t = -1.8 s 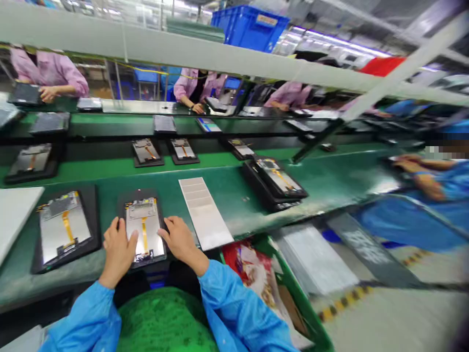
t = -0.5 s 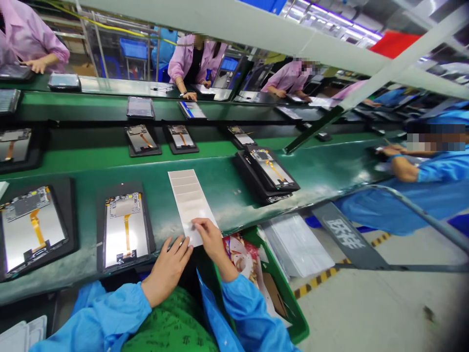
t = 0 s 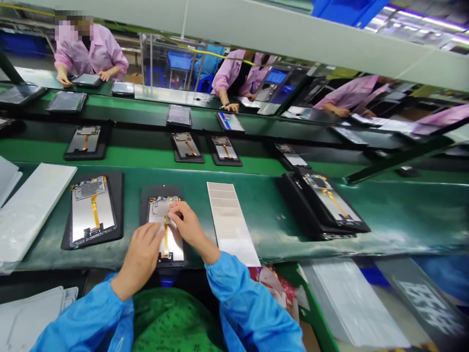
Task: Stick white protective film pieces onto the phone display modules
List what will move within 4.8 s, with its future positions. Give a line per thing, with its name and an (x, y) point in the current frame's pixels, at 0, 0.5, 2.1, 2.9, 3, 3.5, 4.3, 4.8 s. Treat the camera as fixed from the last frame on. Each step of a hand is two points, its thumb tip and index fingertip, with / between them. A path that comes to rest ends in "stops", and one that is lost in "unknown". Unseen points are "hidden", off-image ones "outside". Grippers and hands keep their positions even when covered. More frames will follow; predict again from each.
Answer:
flat white rectangular piece with black edge: hidden hidden hidden hidden hidden (82, 230) (207, 292) (200, 275)
tan adhesive backing strip: hidden hidden hidden hidden hidden (99, 211) (227, 292) (216, 267)
tan adhesive backing strip: hidden hidden hidden hidden hidden (61, 251) (187, 302) (186, 286)
left hand: (157, 242)/(168, 232) (147, 231)/(158, 221) (159, 223)/(165, 216) outside outside (70, 220)/(87, 204) (211, 278)/(218, 256) (208, 262)/(208, 244)
right hand: (170, 214)/(170, 216) (164, 212)/(162, 215) (168, 204)/(168, 203) unknown

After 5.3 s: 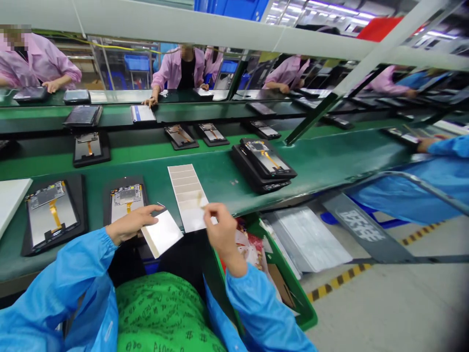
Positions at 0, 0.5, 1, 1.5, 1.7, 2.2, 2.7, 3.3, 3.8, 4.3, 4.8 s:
flat white rectangular piece with black edge: (162, 233) (166, 225) (173, 241) (180, 250) (177, 239) (95, 253) (114, 227) (127, 217) stops
tan adhesive backing strip: (150, 243) (156, 234) (166, 238) (242, 246) hidden hidden hidden hidden hidden hidden hidden
left hand: (161, 222)/(165, 210) (165, 217)/(168, 206) (178, 218)/(184, 215) (179, 236)/(181, 222) (168, 232)/(172, 219) (88, 248)/(84, 237) (105, 220)/(104, 213) (120, 216)/(117, 208) (116, 220)/(117, 208) stops
right hand: (210, 210)/(206, 208) (171, 247)/(170, 251) (178, 233)/(176, 238) (244, 247)/(242, 247) (182, 264)/(176, 243) (135, 213)/(129, 211) (137, 193)/(136, 197) (136, 227)/(132, 214) (142, 230)/(135, 219) stops

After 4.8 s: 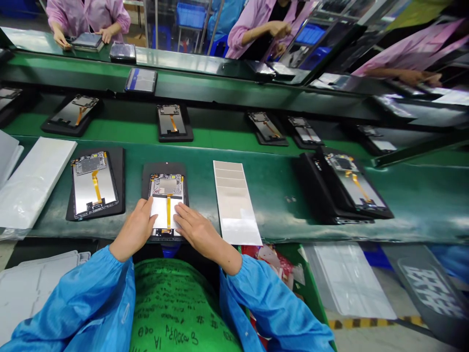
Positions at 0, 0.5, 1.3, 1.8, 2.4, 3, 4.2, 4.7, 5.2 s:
display module with orange flex cable on black foam pad: (166, 205) (166, 205) (170, 210) (250, 122) (279, 125) stops
display module with orange flex cable on black foam pad: (171, 120) (171, 120) (171, 120) (171, 120) (198, 125) (191, 128) (213, 124) (183, 179) (170, 206)
display module with orange flex cable on black foam pad: (266, 127) (266, 127) (266, 127) (266, 127) (301, 119) (330, 112) (371, 131) stops
flat white rectangular piece with black edge: (166, 212) (166, 212) (170, 213) (251, 126) (280, 128) stops
left hand: (155, 213)/(157, 199) (155, 214)/(154, 199) (153, 217)/(144, 202) (231, 124)/(218, 114) (210, 132)/(205, 126) (198, 135)/(184, 129) (207, 128)/(200, 129) (174, 186)/(164, 167) (191, 228)/(195, 212)
right hand: (179, 228)/(173, 217) (178, 228)/(173, 217) (190, 228)/(187, 212) (281, 143)/(284, 135) unknown

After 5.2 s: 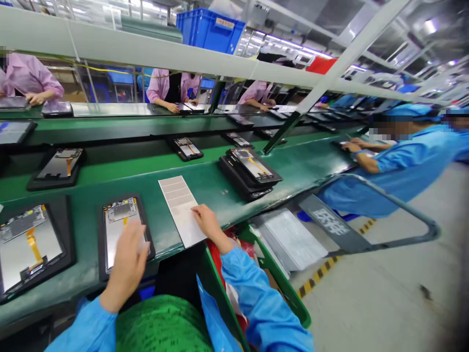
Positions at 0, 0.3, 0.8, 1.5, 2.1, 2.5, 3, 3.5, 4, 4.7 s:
small translucent tape strip: hidden (183, 211) (183, 211) (174, 217) (154, 230) (197, 214) hidden hidden hidden (191, 232)
small translucent tape strip: hidden hidden hidden hidden hidden (183, 203) (210, 215) (126, 212) (117, 214) (118, 215)
left hand: (147, 244)/(147, 227) (185, 239)/(190, 227) (185, 240)/(190, 227) (179, 254)/(185, 238) (153, 232)/(152, 230) (173, 233)/(177, 234) (196, 247)/(197, 233) (113, 240)/(118, 230) (109, 233)/(116, 224) (111, 234)/(120, 221)
right hand: (193, 215)/(188, 213) (193, 216)/(189, 214) (194, 217)/(189, 215) (176, 210)/(175, 212) (154, 221)/(155, 224) (200, 210)/(200, 212) (214, 208)/(213, 211) (136, 211)/(135, 214) (124, 214)/(122, 217) (123, 214)/(120, 216)

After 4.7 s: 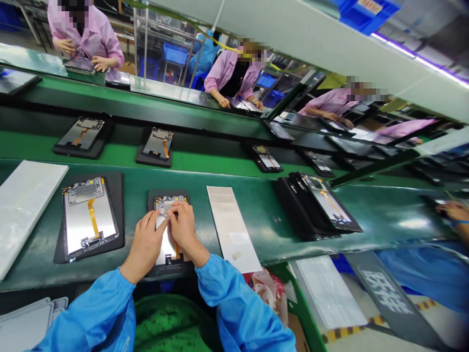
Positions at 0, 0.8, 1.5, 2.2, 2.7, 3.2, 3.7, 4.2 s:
flat white rectangular piece with black edge: hidden hidden hidden outside (133, 260) (211, 256) (207, 263) (206, 267)
tan adhesive backing strip: hidden hidden hidden hidden (152, 242) (223, 246) (222, 259) (222, 261)
tan adhesive backing strip: hidden hidden hidden hidden (115, 283) (194, 265) (190, 270) (194, 281)
left hand: (158, 231)/(168, 220) (159, 232)/(165, 220) outside outside (125, 255)/(126, 231) (209, 236)/(204, 234) (205, 239)/(204, 237) (211, 250)/(206, 238)

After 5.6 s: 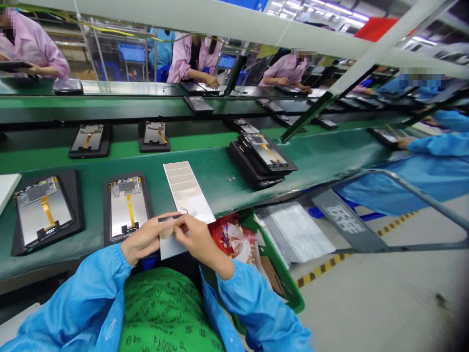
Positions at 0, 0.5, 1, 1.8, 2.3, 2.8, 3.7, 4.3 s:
flat white rectangular piece with black edge: (173, 241) (173, 239) (112, 239) (119, 219) (129, 211) stops
tan adhesive backing strip: (167, 230) (229, 238) hidden hidden hidden hidden hidden hidden
left hand: (176, 222)/(182, 213) (175, 241)/(176, 216) (103, 240)/(90, 226) (111, 213)/(108, 208) (124, 205)/(115, 200) (123, 205)/(116, 199) (121, 207)/(118, 198) (121, 209)/(115, 198)
right hand: (178, 225)/(177, 228) (227, 248)/(228, 235) (129, 242)/(126, 221) (136, 188)/(137, 190) (142, 194)/(139, 192) (144, 219)/(137, 211) stops

